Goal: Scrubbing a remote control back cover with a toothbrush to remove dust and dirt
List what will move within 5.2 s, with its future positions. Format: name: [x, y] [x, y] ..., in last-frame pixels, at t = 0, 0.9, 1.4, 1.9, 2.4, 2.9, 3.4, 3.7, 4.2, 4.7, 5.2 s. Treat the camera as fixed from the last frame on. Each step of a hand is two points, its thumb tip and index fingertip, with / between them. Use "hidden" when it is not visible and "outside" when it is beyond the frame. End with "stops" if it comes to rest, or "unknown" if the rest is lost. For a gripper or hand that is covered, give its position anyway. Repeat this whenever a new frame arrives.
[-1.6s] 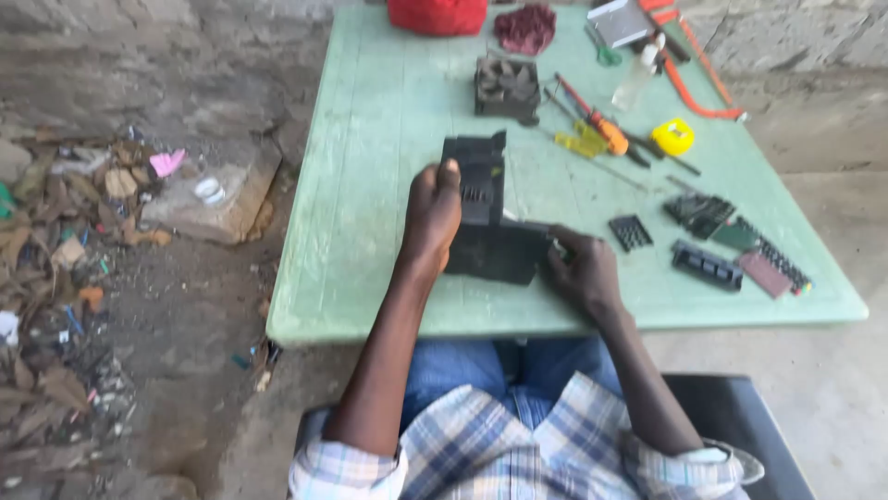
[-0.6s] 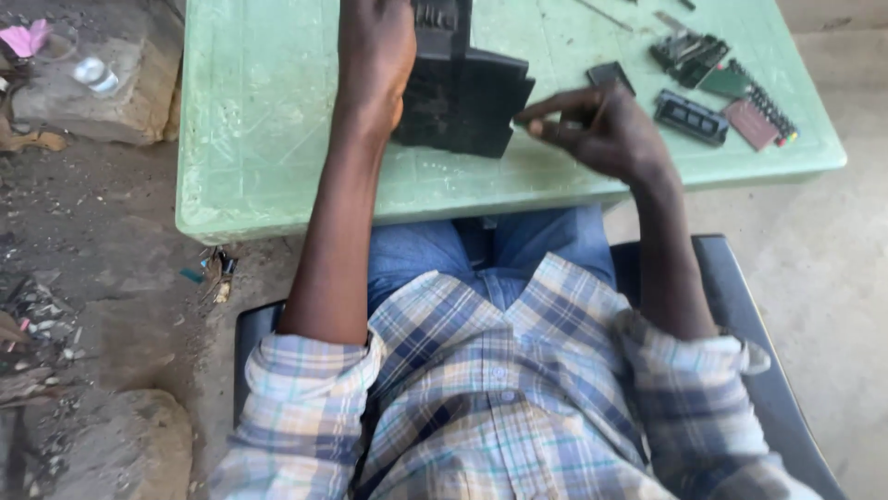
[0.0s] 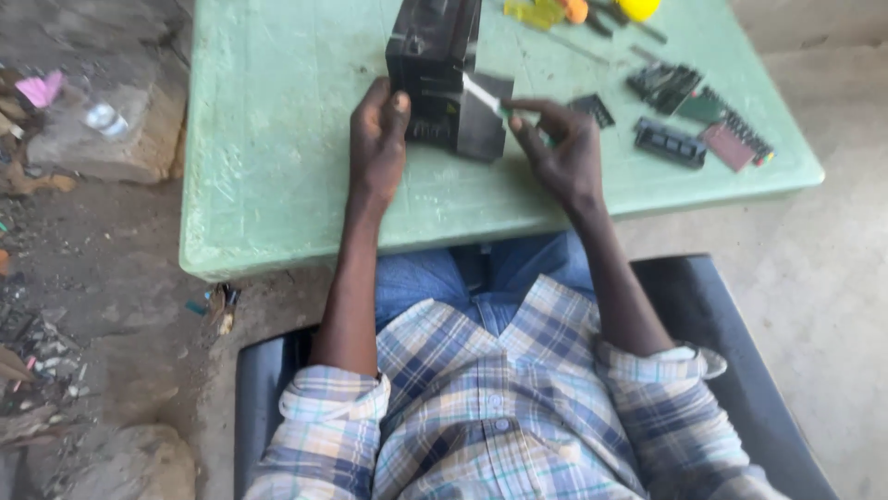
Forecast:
black plastic housing: [444, 76] [477, 79] [468, 10] [470, 15] [473, 16] stops
white and green toothbrush: [497, 107] [503, 122] [507, 125] [525, 108] [519, 92] [523, 121] [527, 116] [528, 107] [518, 94] [525, 120] [502, 153]
left hand: [408, 97]/[422, 83] outside outside outside stops
right hand: [510, 121]/[503, 109] [497, 124]/[492, 118] [496, 128]/[488, 118] [519, 124]/[509, 109] [513, 103]/[507, 90] [536, 128]/[527, 116] [529, 130]/[518, 116] [531, 127]/[522, 110] [516, 102]/[508, 87] [538, 124]/[528, 116] [522, 143]/[508, 130]

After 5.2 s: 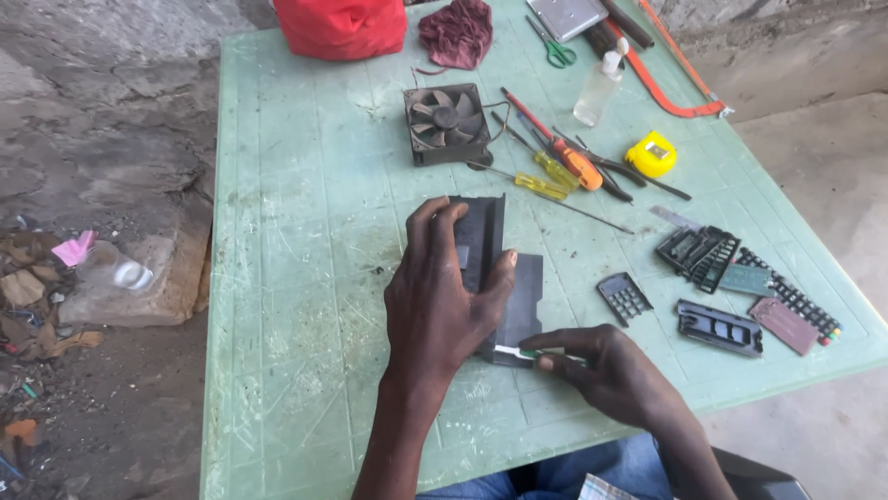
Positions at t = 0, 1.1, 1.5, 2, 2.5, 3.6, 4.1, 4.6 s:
black plastic housing: [491, 276] [460, 251] [460, 235] [444, 236] [440, 270] [460, 286] [448, 287] [443, 277]
white and green toothbrush: [530, 356] [534, 267] [537, 257] [604, 226] [549, 278] [504, 303] [504, 305] [543, 294]
left hand: [509, 257]/[462, 208] [524, 175]/[486, 163] [526, 158]/[487, 159] [492, 149]/[457, 153] [435, 250]/[455, 192] [447, 278]/[478, 223] [452, 276]/[476, 222] [447, 240]/[455, 194]
right hand: [551, 346]/[533, 326] [563, 271]/[546, 260] [568, 254]/[557, 245] [620, 235]/[612, 221] [574, 305]/[550, 275] [526, 342]/[508, 299] [524, 344]/[505, 302] [566, 317]/[541, 290]

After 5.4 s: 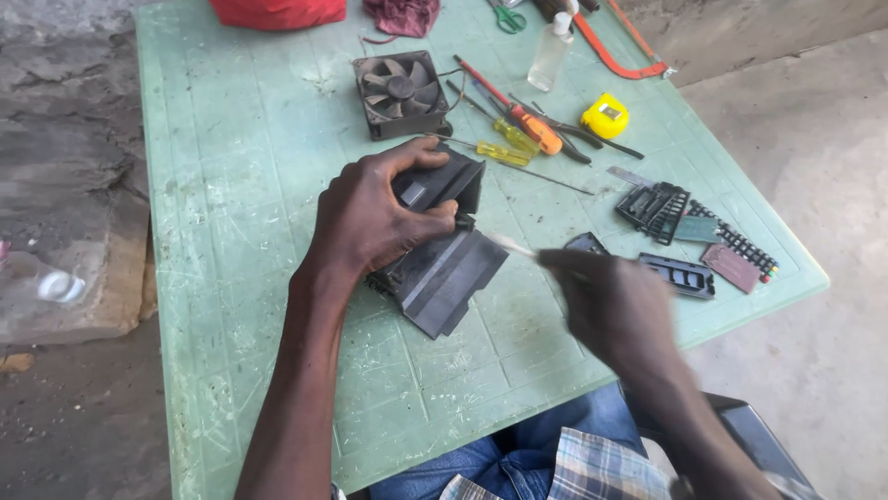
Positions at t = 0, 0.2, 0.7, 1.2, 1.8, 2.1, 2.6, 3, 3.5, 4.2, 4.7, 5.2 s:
black plastic housing: [434, 243] [434, 245] [437, 243] [436, 236] [424, 264] [441, 268] [451, 272] [432, 287] [427, 292] [423, 288] [451, 254] [407, 248]
white and green toothbrush: [533, 254] [497, 242] [506, 249] [527, 251] [517, 266] [500, 269] [477, 258] [492, 282] [509, 303] [567, 310] [597, 292] [449, 342]
left hand: [455, 222]/[446, 164] [459, 220]/[451, 166] [454, 226]/[450, 169] [448, 219]/[447, 165] [496, 182]/[470, 171] [509, 197]/[481, 186] [523, 212]/[499, 193] [479, 242]/[480, 204] [470, 252]/[471, 205] [414, 271]/[430, 209] [459, 195]/[440, 147] [325, 285]/[340, 251]
right hand: [555, 270]/[535, 254] [524, 260]/[505, 243] [542, 266]/[524, 257] [552, 278]/[534, 257] [539, 277]/[522, 261] [528, 279]/[505, 270] [506, 273]/[490, 256] [519, 301]/[505, 281] [541, 330]/[526, 310] [592, 324]/[571, 310] [629, 320]/[598, 299] [483, 377]/[456, 339]

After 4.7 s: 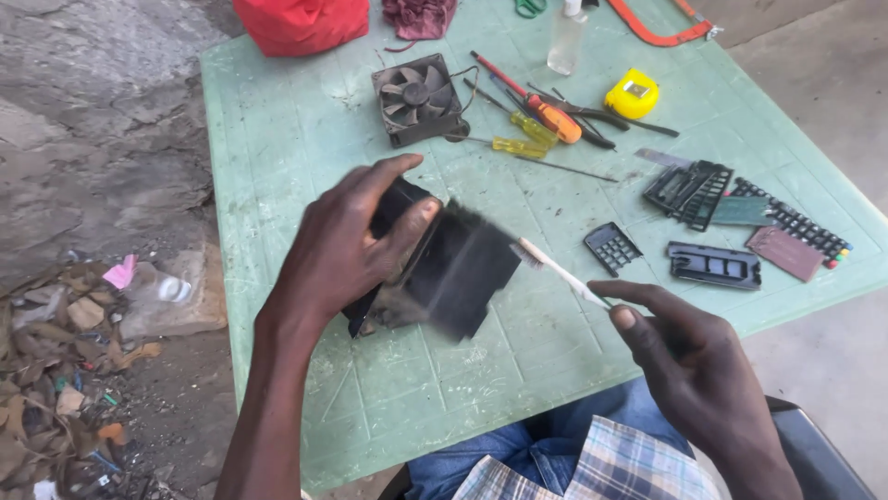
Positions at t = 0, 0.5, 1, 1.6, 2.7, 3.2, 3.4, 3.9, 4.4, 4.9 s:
black plastic housing: [427, 261] [390, 256] [403, 258] [376, 278] [349, 289] [364, 244] [372, 236] [370, 227] [373, 226] [384, 228]
white and green toothbrush: [583, 289] [446, 339] [424, 348] [437, 337] [423, 352] [415, 341] [420, 337] [441, 291] [420, 267] [415, 278]
left hand: [424, 208]/[416, 161] [310, 295]/[337, 261] [332, 310]/[358, 281] [290, 348]/[301, 316] [305, 362]/[287, 320] [329, 317]/[315, 285] [336, 310]/[322, 277] [341, 303]/[328, 273] [349, 309]/[334, 273] [354, 308]/[340, 273]
right hand: [612, 317]/[588, 296] [477, 372]/[453, 336] [463, 395]/[432, 342] [461, 360]/[437, 334] [466, 376]/[437, 349] [470, 315]/[447, 288] [471, 319]/[448, 291] [473, 322]/[450, 296] [455, 297]/[434, 275] [453, 291]/[431, 277]

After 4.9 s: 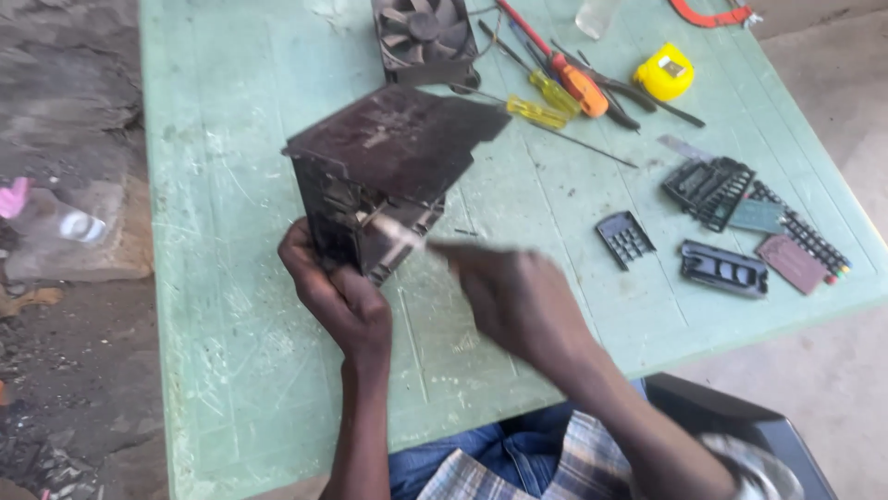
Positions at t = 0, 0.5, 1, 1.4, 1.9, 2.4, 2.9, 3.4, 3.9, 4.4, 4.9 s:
black plastic housing: [386, 176] [385, 168] [386, 178] [392, 174] [413, 201] [448, 130] [443, 120] [431, 129] [399, 141] [376, 140] [263, 161]
white and green toothbrush: [419, 243] [406, 237] [405, 264] [404, 285] [461, 266] [423, 228] [409, 206] [414, 220] [382, 232] [380, 230] [396, 209]
left hand: [338, 272]/[325, 227] [338, 266]/[322, 221] [347, 252]/[326, 202] [352, 252]/[325, 196] [329, 216]/[352, 190] [481, 88]/[418, 33] [433, 132]/[428, 34] [404, 154]/[425, 46] [373, 177]/[398, 59] [360, 165]/[369, 51] [253, 215]/[172, 130]
right hand: [465, 264]/[437, 244] [440, 272]/[416, 252] [440, 255]/[427, 237] [414, 280]/[396, 269] [448, 264]/[467, 295] [436, 248]/[428, 231] [418, 217]/[405, 207] [432, 228]/[414, 219] [406, 256]/[398, 233] [407, 256]/[395, 233] [424, 233]/[404, 218]

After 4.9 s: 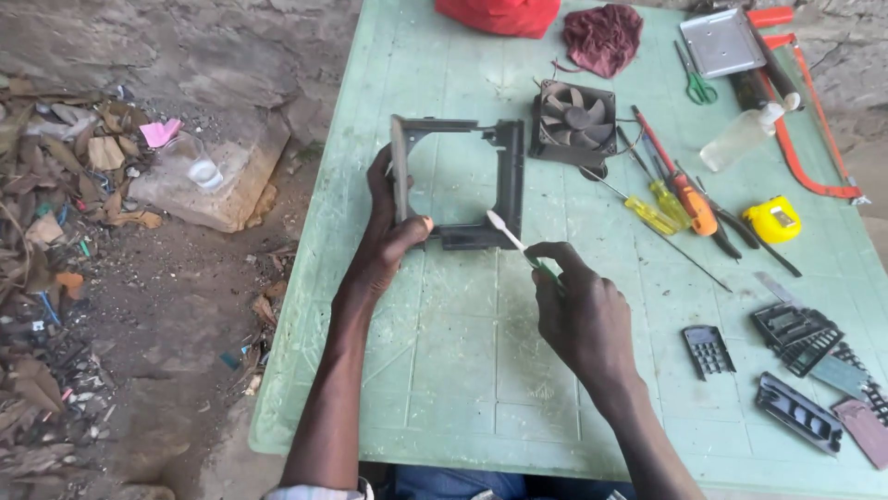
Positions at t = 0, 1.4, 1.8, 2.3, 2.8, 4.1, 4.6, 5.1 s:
black plastic housing: [458, 183] [719, 236] [711, 229] [712, 227] [707, 216] [714, 220] [707, 215] [691, 211]
white and green toothbrush: [527, 254] [651, 295] [627, 303] [653, 303] [612, 268] [637, 322] [809, 293] [760, 262]
left hand: [438, 221]/[399, 139] [610, 306]/[633, 201] [606, 293]/[623, 188] [596, 289]/[620, 194] [596, 279]/[616, 195] [597, 267]/[635, 205] [578, 230]/[552, 178] [653, 138]/[721, 159]
right hand: [544, 281]/[530, 263] [645, 315]/[643, 292] [633, 335]/[634, 312] [658, 324]/[650, 301] [614, 298]/[609, 277] [641, 358]/[620, 338] [828, 330]/[807, 305] [772, 302]/[757, 265]

